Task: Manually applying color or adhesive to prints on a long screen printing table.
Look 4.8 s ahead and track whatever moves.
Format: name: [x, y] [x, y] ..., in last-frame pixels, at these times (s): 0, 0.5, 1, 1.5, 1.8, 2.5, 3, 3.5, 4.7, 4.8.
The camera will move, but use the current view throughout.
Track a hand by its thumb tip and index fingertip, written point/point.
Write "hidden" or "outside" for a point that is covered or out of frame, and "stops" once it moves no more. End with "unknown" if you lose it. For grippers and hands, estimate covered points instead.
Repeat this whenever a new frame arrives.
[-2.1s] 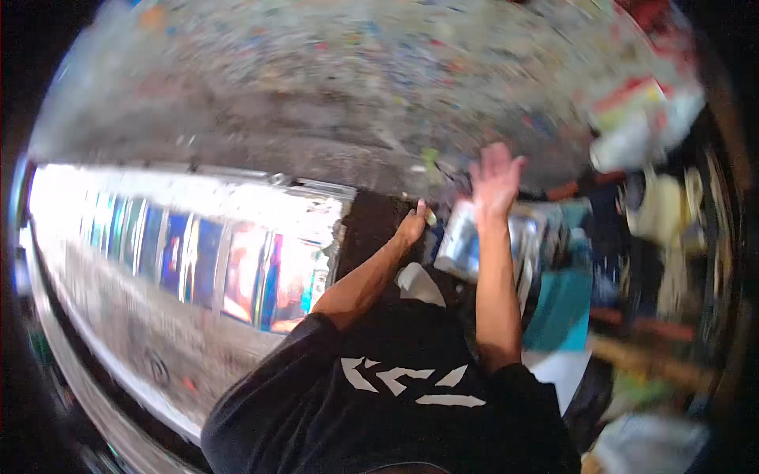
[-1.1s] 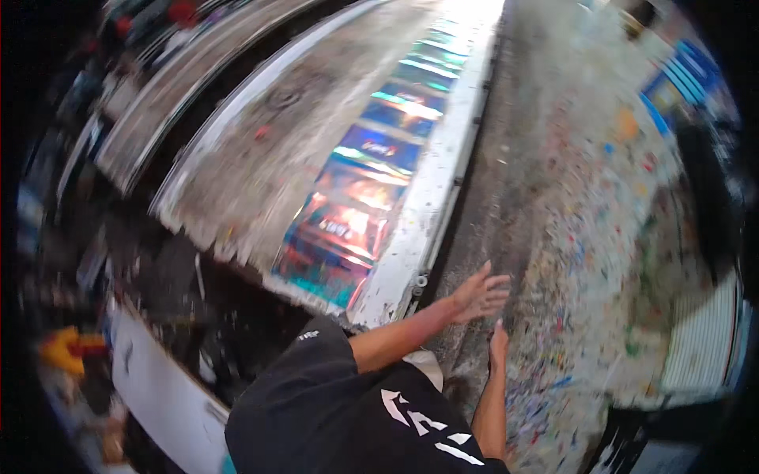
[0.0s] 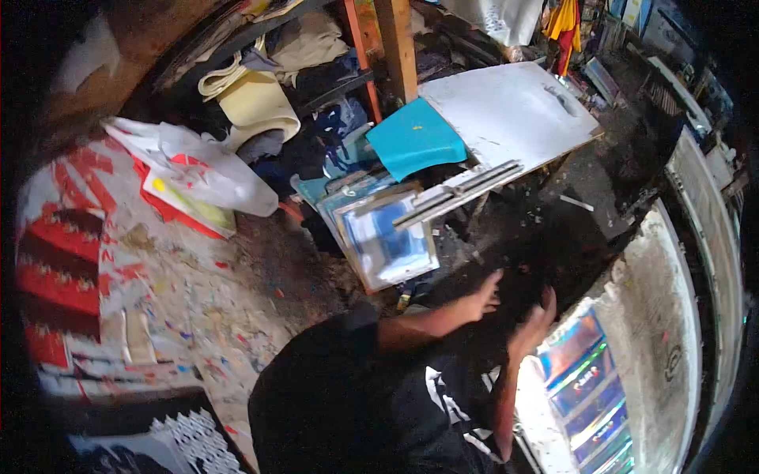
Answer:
black wiping cloth: hidden hidden hidden [338, 146] [373, 151] [554, 401] [553, 353] [546, 361] [586, 445] [589, 435]
left hand: [500, 272]/[499, 289] [357, 193]/[356, 194] [309, 137]/[308, 133] [314, 141]/[312, 143] [354, 140]/[357, 139] [525, 361]/[534, 352] [521, 357]/[539, 337] [514, 358]/[535, 335] [566, 413]/[584, 397] [557, 410]/[579, 390]
right hand: [536, 301]/[540, 289] [509, 300]/[510, 303] [498, 351]/[500, 350] [488, 347]/[490, 346] [459, 266]/[469, 259] [567, 396]/[563, 391] [543, 356]/[562, 345] [537, 365]/[554, 346] [577, 451]/[588, 444] [579, 440]/[591, 433]

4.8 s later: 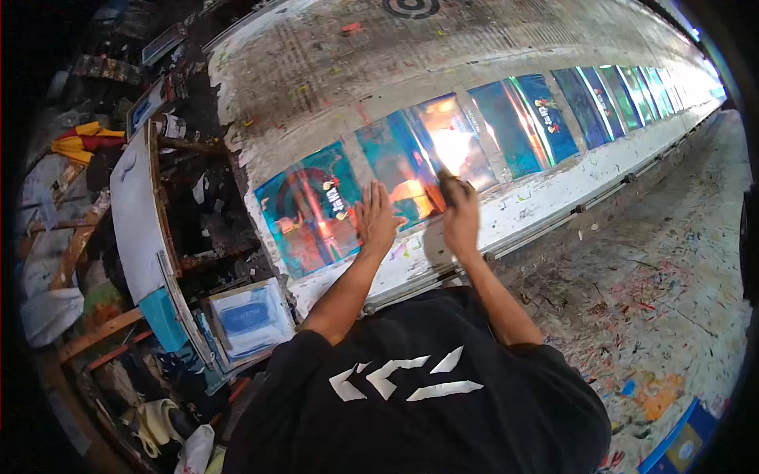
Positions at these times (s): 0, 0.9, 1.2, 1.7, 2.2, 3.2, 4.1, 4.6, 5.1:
black wiping cloth: [449, 188] [388, 120] [425, 194] [514, 167] [488, 102] [609, 141] [599, 159] [634, 123] [614, 100]
left hand: [403, 219]/[384, 185] [399, 206]/[387, 189] [395, 203]/[382, 184] [481, 174]/[469, 150] [493, 171]/[481, 142] [578, 148]/[570, 124] [572, 146]/[562, 126] [620, 136]/[614, 121] [611, 137]/[604, 119]
right hand: [450, 206]/[447, 184] [389, 144]/[378, 120] [425, 214]/[417, 187] [523, 161]/[512, 153] [493, 124]/[486, 101] [611, 149]/[611, 134] [607, 173]/[600, 160] [636, 132]/[634, 119] [615, 110]/[613, 95]

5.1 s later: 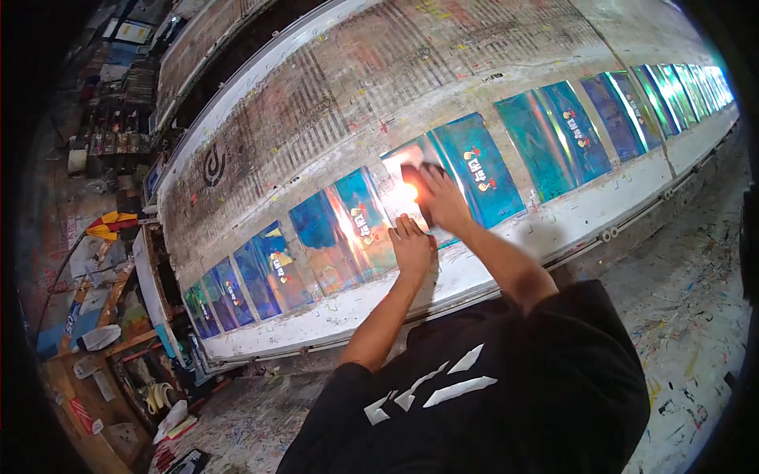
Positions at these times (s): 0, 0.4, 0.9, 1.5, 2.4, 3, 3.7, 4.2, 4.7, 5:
black wiping cloth: [421, 187] [499, 261] [515, 139] [561, 197] [584, 81] [648, 186] [630, 71] [665, 148] [695, 109] [667, 77]
left hand: [423, 242]/[409, 220] [453, 207]/[441, 201] [521, 193]/[511, 166] [514, 183]/[504, 165] [600, 162]/[592, 138] [612, 147]/[601, 131] [648, 139]/[641, 121] [643, 130]/[635, 117] [680, 121]/[674, 103] [677, 129]/[671, 107]
right hand: [424, 202]/[418, 180] [506, 257]/[495, 244] [528, 151]/[516, 132] [572, 216]/[560, 195] [589, 96]/[580, 78] [655, 184]/[645, 175] [636, 84]/[628, 69] [672, 157]/[665, 147] [698, 120]/[695, 109] [673, 92]/[668, 79]

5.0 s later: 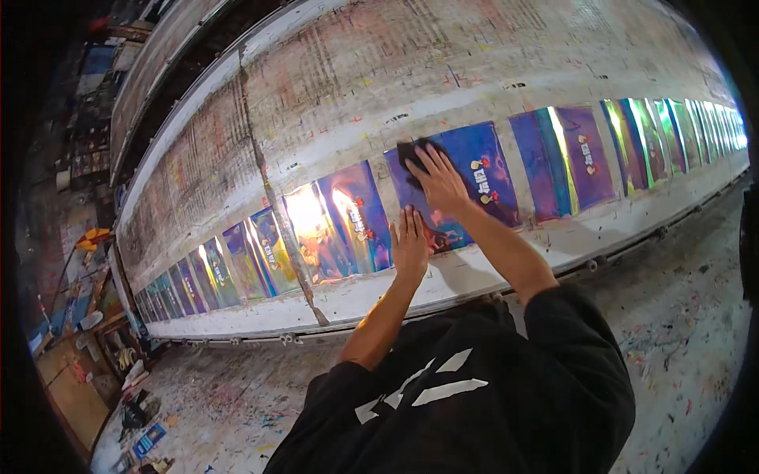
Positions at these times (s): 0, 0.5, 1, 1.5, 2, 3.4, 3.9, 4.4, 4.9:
black wiping cloth: [416, 159] [442, 235] [573, 223] [536, 128] [545, 181] [539, 206] [653, 179] [625, 109] [618, 136]
left hand: [423, 242]/[412, 210] [423, 224]/[412, 203] [521, 207]/[514, 182] [528, 211]/[523, 177] [535, 175]/[524, 151] [543, 178]/[535, 172] [597, 177]/[589, 174] [587, 174]/[572, 173] [616, 164]/[607, 164]
right hand: [424, 185]/[409, 165] [454, 251]/[437, 233] [566, 227]/[565, 207] [537, 150]/[533, 124] [541, 201]/[533, 175] [538, 223]/[524, 209] [650, 183]/[649, 169] [623, 121]/[619, 103] [618, 152]/[614, 132]

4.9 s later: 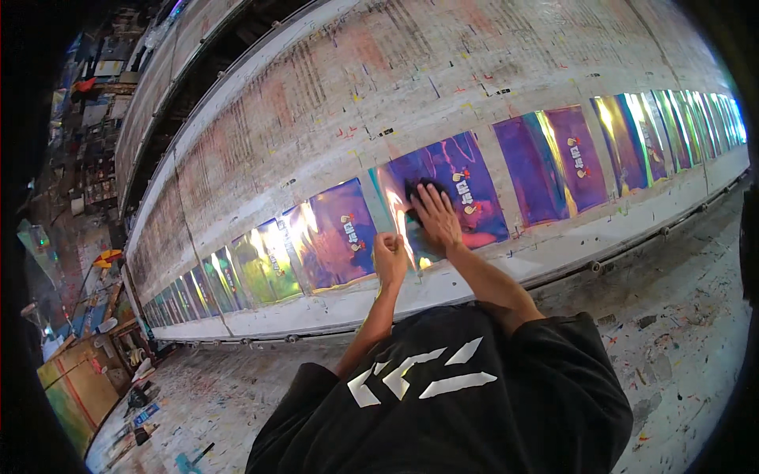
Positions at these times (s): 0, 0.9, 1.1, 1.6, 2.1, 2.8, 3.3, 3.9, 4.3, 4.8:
black wiping cloth: [426, 198] [589, 179] [561, 155] [527, 168] [516, 189] [659, 160] [625, 136] [607, 174] [646, 200] [677, 134]
left hand: [405, 236]/[397, 236] [516, 211]/[497, 196] [523, 205]/[498, 197] [517, 206]/[512, 206] [504, 219]/[502, 219] [587, 176]/[579, 174] [608, 173]/[603, 177] [612, 167]/[606, 163] [618, 166]/[613, 161] [654, 157]/[645, 151]
right hand: [424, 217]/[416, 195] [587, 196]/[589, 177] [562, 170]/[557, 148] [531, 188]/[521, 165] [524, 206]/[508, 189] [658, 174]/[658, 157] [621, 156]/[619, 133] [612, 192]/[601, 178] [655, 208]/[643, 192] [675, 148]/[673, 130]

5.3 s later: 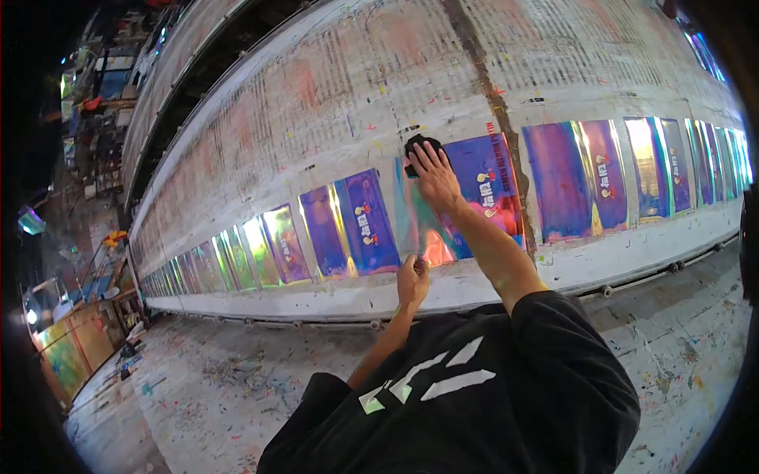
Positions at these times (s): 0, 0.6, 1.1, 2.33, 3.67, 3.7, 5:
black wiping cloth: [422, 154] [448, 271] [593, 189] [561, 211] [607, 242] [607, 242] [549, 183]
left hand: [426, 261]/[421, 262] [426, 221]/[427, 222] [532, 214]/[518, 206] [529, 223]/[526, 223] [515, 207]/[509, 212] [515, 206]/[509, 212] [527, 214]/[525, 181]
right hand: [422, 179]/[412, 157] [470, 285]/[448, 272] [605, 195]/[606, 177] [568, 226]/[561, 206] [605, 221]/[609, 229] [605, 220]/[609, 231] [550, 190]/[539, 171]

